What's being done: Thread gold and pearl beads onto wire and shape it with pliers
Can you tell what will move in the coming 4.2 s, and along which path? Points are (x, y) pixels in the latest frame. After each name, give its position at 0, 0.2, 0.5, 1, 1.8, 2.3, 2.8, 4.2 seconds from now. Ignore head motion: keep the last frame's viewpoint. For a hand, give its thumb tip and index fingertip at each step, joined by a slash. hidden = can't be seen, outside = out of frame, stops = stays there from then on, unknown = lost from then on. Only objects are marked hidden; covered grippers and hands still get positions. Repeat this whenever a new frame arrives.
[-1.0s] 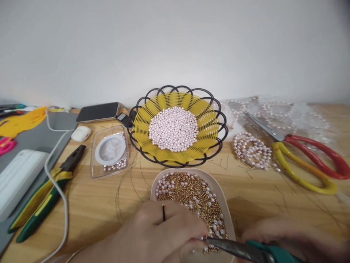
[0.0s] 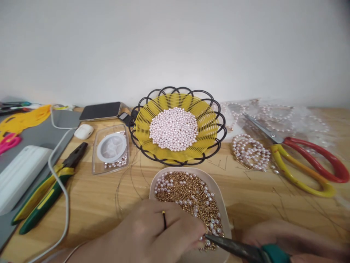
teal-handled needle-nose pliers: hidden hidden hidden hidden (270, 227) (267, 229) (267, 230) (263, 222)
pearl bead on thin wire: (202, 237) (202, 238) (202, 235) (195, 201) (197, 202) (189, 196) (175, 198) (206, 226)
left hand: (200, 236)/(194, 242) (201, 238)/(197, 242) (203, 232)/(210, 232) (185, 207)/(199, 212) (190, 204)/(198, 211) (201, 212)/(191, 205) (186, 207)/(180, 207) (209, 229)/(198, 222)

